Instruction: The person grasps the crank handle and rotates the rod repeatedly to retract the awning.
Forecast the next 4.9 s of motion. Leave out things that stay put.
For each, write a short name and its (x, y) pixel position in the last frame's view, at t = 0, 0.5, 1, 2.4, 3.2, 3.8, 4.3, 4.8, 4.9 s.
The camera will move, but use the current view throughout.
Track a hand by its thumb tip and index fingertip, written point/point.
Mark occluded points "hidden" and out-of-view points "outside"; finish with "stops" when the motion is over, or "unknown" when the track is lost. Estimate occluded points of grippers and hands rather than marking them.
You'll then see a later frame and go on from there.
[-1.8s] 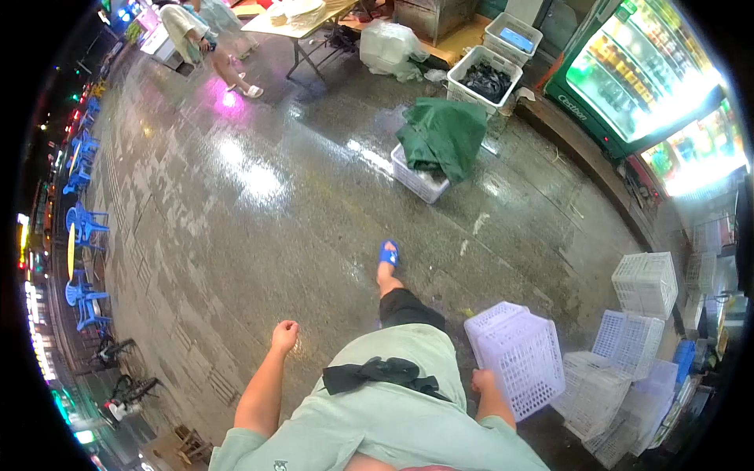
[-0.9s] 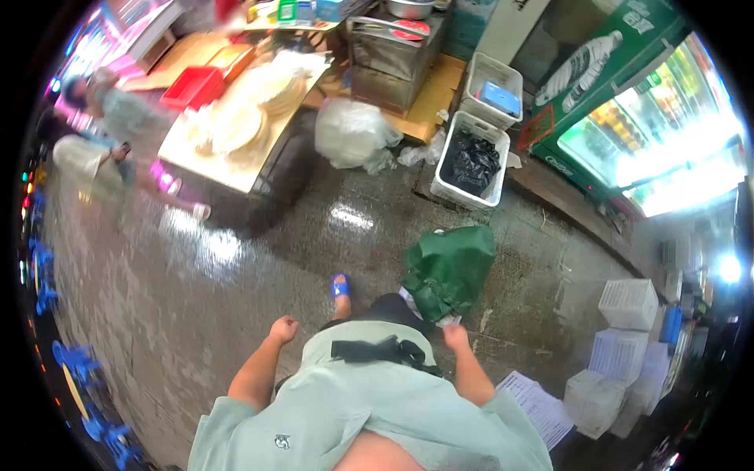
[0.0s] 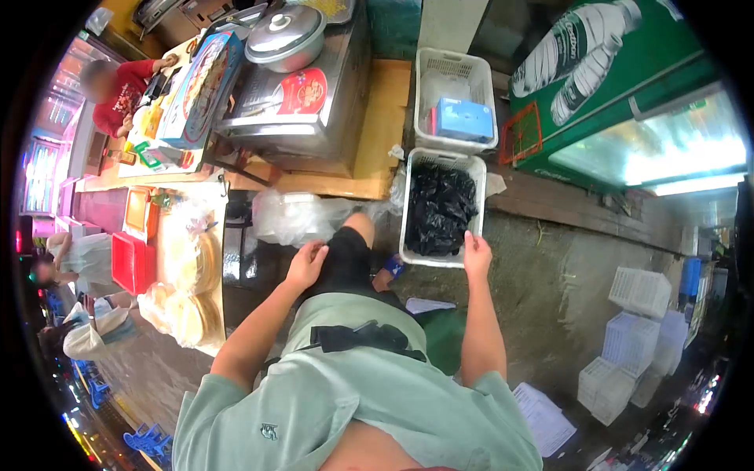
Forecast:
left hand: (326, 250)/(322, 245) (383, 42)/(386, 42) outside outside outside outside outside outside outside
right hand: (467, 235)/(468, 241) (473, 40)/(488, 40) outside outside outside outside outside outside outside

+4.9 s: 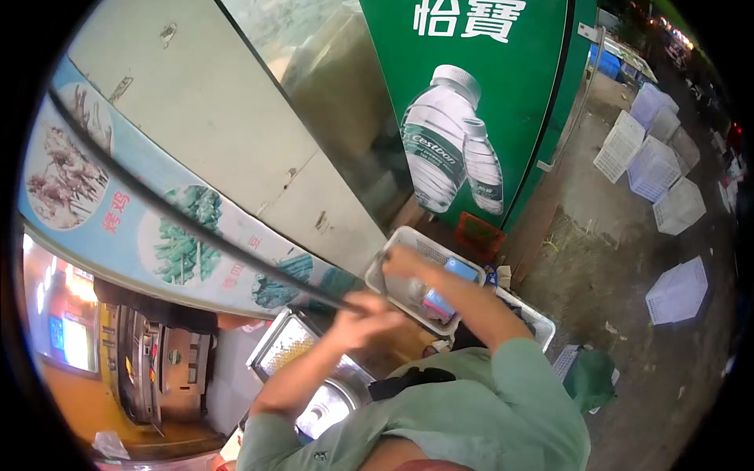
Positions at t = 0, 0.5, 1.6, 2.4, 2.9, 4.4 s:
long metal crank rod: (212, 239) (203, 246) (194, 241) (256, 214) (253, 205) (315, 204)
left hand: (379, 299)/(372, 316) (358, 307)/(347, 318) (305, 277)/(297, 294) (430, 319)/(425, 324) (409, 297)/(408, 300) (392, 307)/(389, 313)
right hand: (384, 266)/(392, 260) (378, 276)/(386, 272) (390, 293)/(395, 289) (379, 305)/(382, 298) (370, 290)/(375, 291) (363, 291)/(365, 286)

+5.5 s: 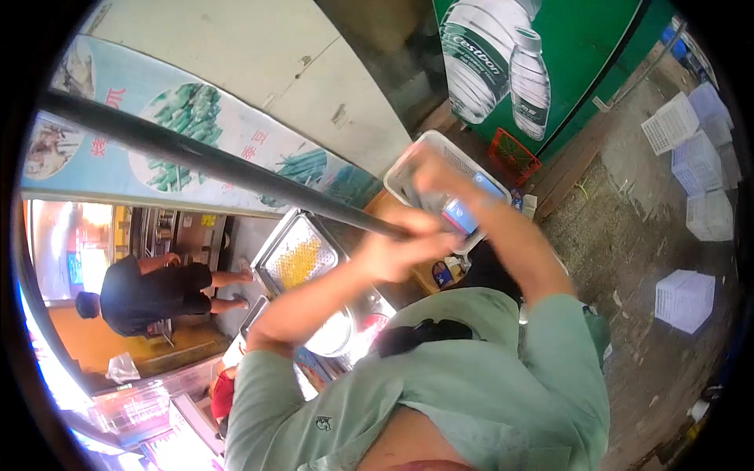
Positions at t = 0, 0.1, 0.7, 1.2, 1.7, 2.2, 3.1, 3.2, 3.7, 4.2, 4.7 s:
long metal crank rod: (247, 177) (210, 113) (265, 116) (220, 123) (210, 111) (208, 113) (222, 124) (225, 95) (229, 81) (229, 67) (272, 49)
left hand: (366, 179)/(357, 193) (326, 155)/(321, 174) (446, 217)/(442, 216) (341, 177)/(335, 190) (314, 151)/(302, 168) (311, 145)/(305, 164) (325, 153)/(321, 172) (311, 117)/(305, 134) (320, 100)/(313, 120) (338, 102)/(329, 120) (387, 114)/(387, 128)
right hand: (406, 183)/(402, 172) (409, 197)/(408, 186) (384, 204)/(379, 194) (421, 135)/(430, 127) (425, 176)/(427, 166) (419, 199)/(420, 178) (427, 153)/(430, 151) (388, 223)/(393, 215) (409, 200)/(410, 193) (402, 222)/(403, 213) (381, 243)/(379, 238)

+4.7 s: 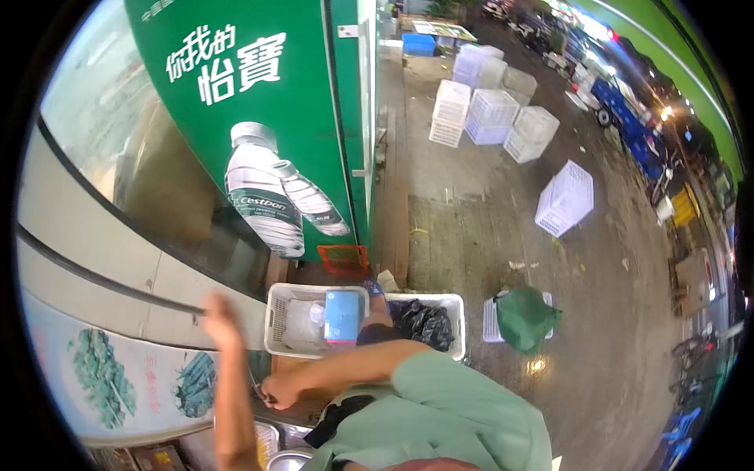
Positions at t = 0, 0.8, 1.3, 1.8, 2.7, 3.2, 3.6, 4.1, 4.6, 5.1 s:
long metal crank rod: (124, 290) (126, 318) (124, 297) (126, 288) (136, 280) (122, 303) (115, 341) (109, 331) (112, 311) (102, 312)
green retractable awning: (683, 65) (668, 64) (647, 1) hidden (693, 62) (659, 22) outside outside hidden hidden
left hand: (215, 303)/(221, 313) (185, 313)/(192, 323) (198, 302)/(199, 315) (219, 305)/(218, 314) (196, 284)/(204, 296) (195, 308)/(196, 321) (187, 345)/(186, 360) (175, 333)/(179, 346) (178, 320)/(182, 337) (180, 324)/(181, 342)
right hand: (276, 393)/(273, 391) (284, 351)/(284, 347) (296, 378)/(294, 373) (283, 393)/(289, 397) (290, 366)/(290, 364) (286, 395)/(288, 388) (290, 357)/(298, 351) (280, 343)/(288, 338) stops

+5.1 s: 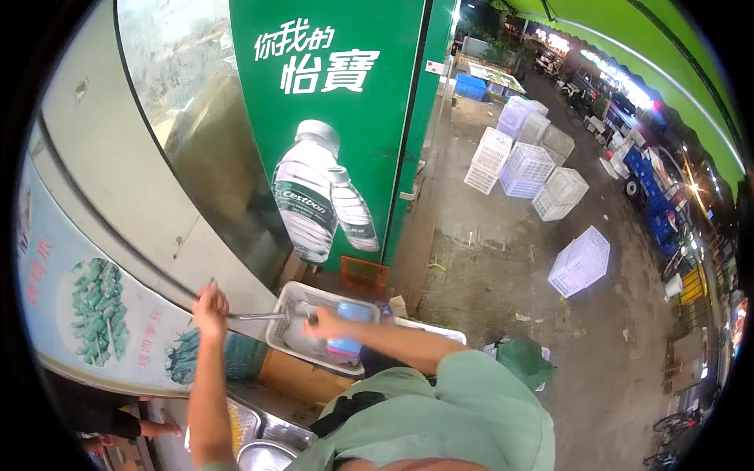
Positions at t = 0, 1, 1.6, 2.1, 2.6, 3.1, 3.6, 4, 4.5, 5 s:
long metal crank rod: (130, 247) (129, 228) (157, 201) (157, 201) (164, 195) (179, 209) (202, 189) (117, 259) (121, 229) (96, 230)
green retractable awning: (672, 65) (666, 63) (680, 67) (668, 69) (670, 62) (691, 58) hidden (660, 23) (664, 50) (654, 76)
left hand: (211, 285)/(207, 302) (212, 274)/(210, 289) (257, 265)/(261, 273) (267, 276)/(271, 287) (276, 285)/(282, 295) (281, 292)/(279, 302) (297, 303)/(298, 308) (207, 302)/(209, 316) (215, 285)/(216, 301) (217, 301)/(214, 316)
right hand: (305, 332)/(311, 329) (301, 315)/(306, 313) (286, 388)/(281, 381) (282, 383)/(270, 371) (291, 356)/(284, 349) (284, 368)/(276, 361) (279, 372)/(283, 369) (279, 373)/(286, 373) (293, 317)/(299, 318) (290, 302)/(294, 302)

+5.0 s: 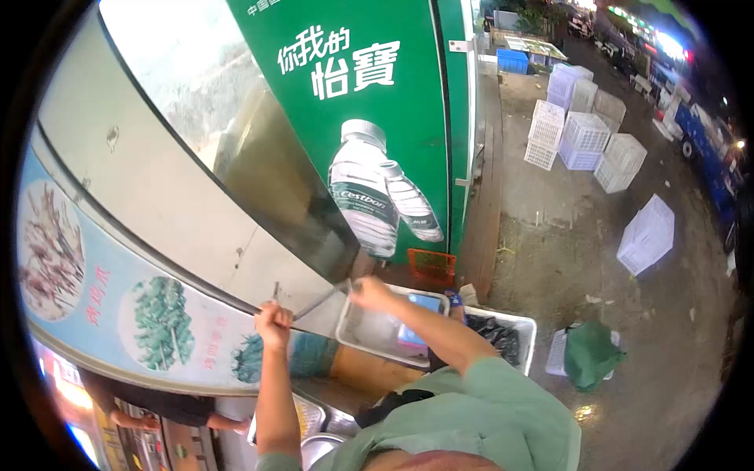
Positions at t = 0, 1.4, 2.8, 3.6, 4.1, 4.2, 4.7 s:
long metal crank rod: (153, 253) (210, 282) (192, 256) (185, 291) (184, 274) (187, 264) (185, 270)
left hand: (276, 304)/(273, 319) (356, 322)/(353, 332) (293, 299)/(295, 313) (303, 332)/(298, 345) (301, 314)/(298, 327) (277, 293)/(277, 306) (280, 299)/(277, 313)
right hand: (351, 299)/(355, 300) (347, 322)/(350, 318) (344, 389)/(342, 384) (361, 301)/(373, 302) (367, 300)/(369, 294) (366, 323)/(371, 319) (363, 313)/(374, 314)

